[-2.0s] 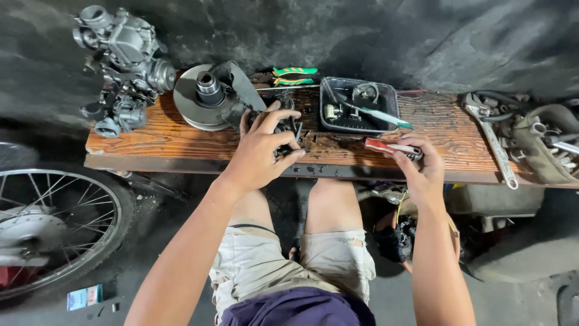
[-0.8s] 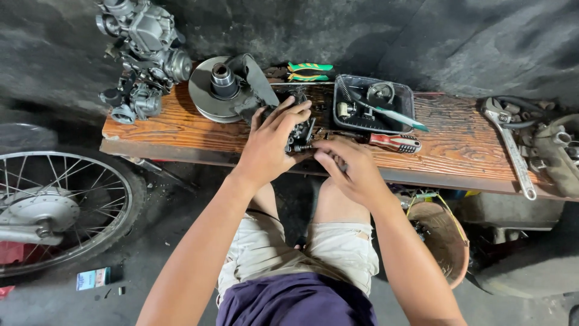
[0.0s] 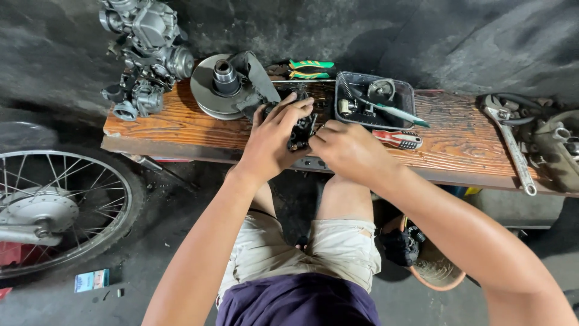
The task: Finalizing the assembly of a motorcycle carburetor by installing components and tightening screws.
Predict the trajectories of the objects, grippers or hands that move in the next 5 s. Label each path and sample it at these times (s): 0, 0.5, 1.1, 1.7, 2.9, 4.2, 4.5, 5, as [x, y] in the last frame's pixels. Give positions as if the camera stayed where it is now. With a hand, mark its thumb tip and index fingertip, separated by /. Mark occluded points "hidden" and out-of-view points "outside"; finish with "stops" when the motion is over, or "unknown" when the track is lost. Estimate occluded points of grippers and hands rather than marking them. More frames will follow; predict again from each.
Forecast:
right hand: [321, 144]/[324, 150] [312, 142]/[312, 147] [314, 143]/[326, 150] [314, 142]/[312, 151] [308, 142]/[317, 160] [317, 140]/[325, 149] [310, 140]/[317, 149] [319, 141]/[321, 146]

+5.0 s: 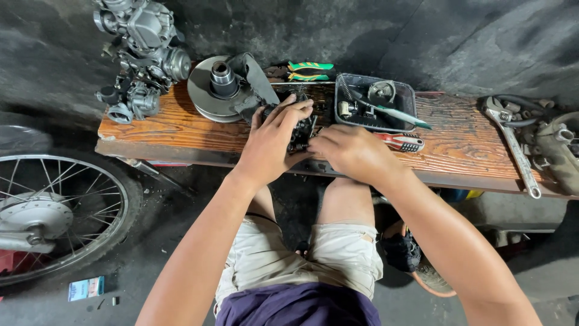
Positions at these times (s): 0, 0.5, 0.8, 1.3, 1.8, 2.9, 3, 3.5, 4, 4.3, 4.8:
right hand: [318, 144]/[320, 149] [312, 139]/[315, 160] [309, 147]/[312, 153] [312, 142]/[317, 154] [315, 143]/[312, 145] [308, 150]/[311, 141] [313, 141]/[315, 153] [310, 145]/[309, 146] [312, 145]/[314, 151] [310, 144]/[312, 146] [312, 141]/[315, 151]

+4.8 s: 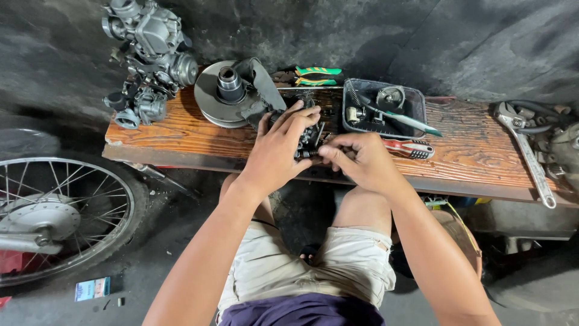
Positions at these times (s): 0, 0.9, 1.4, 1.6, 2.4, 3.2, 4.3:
right hand: [320, 148]/[322, 158] [324, 149]/[322, 157] [320, 153]/[321, 150] [322, 157]/[320, 147] [321, 155]/[322, 150] [325, 153]/[324, 156] [324, 148]/[322, 157]

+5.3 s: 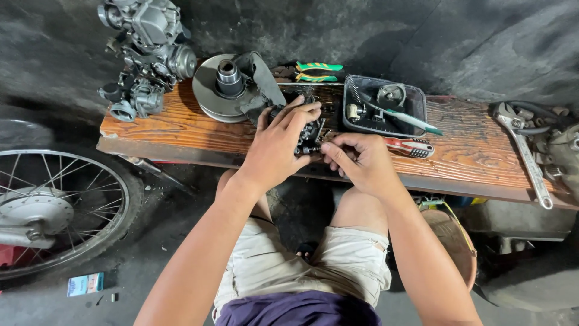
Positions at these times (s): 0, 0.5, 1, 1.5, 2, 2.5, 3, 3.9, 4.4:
adjustment screw with spring: [316, 149] [317, 149] [315, 149] [317, 149] [318, 148] [341, 140] [344, 138] [352, 143] [353, 143]
left hand: [314, 159]/[316, 118] [310, 157]/[316, 118] [311, 157]/[315, 119] [317, 156]/[315, 119] [314, 156]/[316, 118] [318, 156]/[316, 118] [321, 155]/[316, 116] [321, 151]/[302, 103] [320, 148]/[298, 113]
right hand: [324, 143]/[324, 155] [324, 152]/[322, 147] [326, 146]/[323, 154] [324, 153]/[323, 148] [325, 152]/[323, 149] [350, 147]/[348, 139] [349, 143]/[350, 139] [357, 145]/[354, 145] [361, 145]/[357, 145]

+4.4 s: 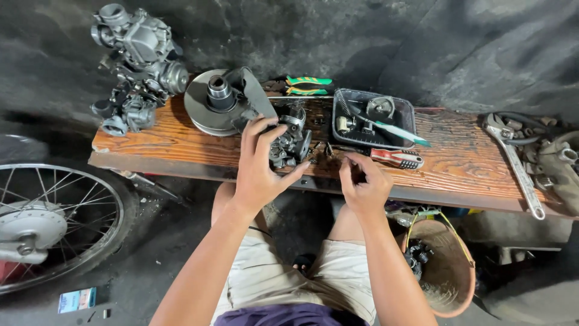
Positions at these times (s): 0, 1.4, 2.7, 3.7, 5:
screwdriver with stars-and-stripes handle: [383, 157] [378, 154] [385, 148] [377, 163] [364, 158]
left hand: [308, 162]/[285, 128] [308, 155]/[271, 123] [306, 163]/[288, 142] [269, 172]/[295, 146] [316, 164]/[292, 131]
right hand: [349, 159]/[346, 158] [392, 163]/[411, 151] [410, 150]/[410, 149] [404, 154]/[401, 153] [389, 157]/[391, 151]

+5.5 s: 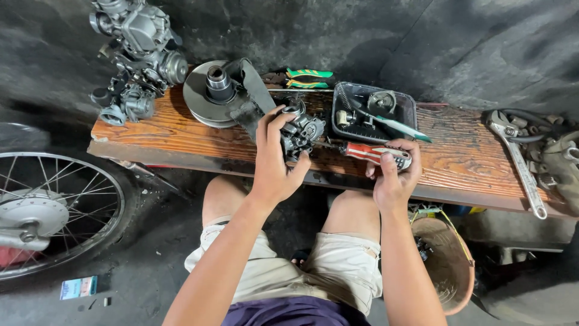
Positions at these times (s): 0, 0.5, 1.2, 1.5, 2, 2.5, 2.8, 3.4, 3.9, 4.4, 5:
screwdriver with stars-and-stripes handle: [360, 152] [358, 153] [355, 154] [353, 162] [336, 162] [340, 157] [338, 163] [340, 166] [336, 160] [335, 161] [341, 160]
left hand: [305, 150]/[294, 114] [301, 143]/[286, 119] [297, 143]/[281, 120] [296, 143]/[281, 120] [296, 142]/[281, 120] [302, 143]/[284, 119] [304, 145]/[287, 118] [303, 143]/[287, 120] stops
right hand: [389, 154]/[392, 147] [386, 155]/[391, 148] [383, 159]/[389, 149] [376, 167]/[387, 159] [342, 172]/[362, 160] [354, 173]/[363, 153] [348, 187]/[343, 170] [345, 177]/[354, 166] [338, 172]/[338, 147] [328, 184]/[338, 147] [359, 180]/[362, 149]

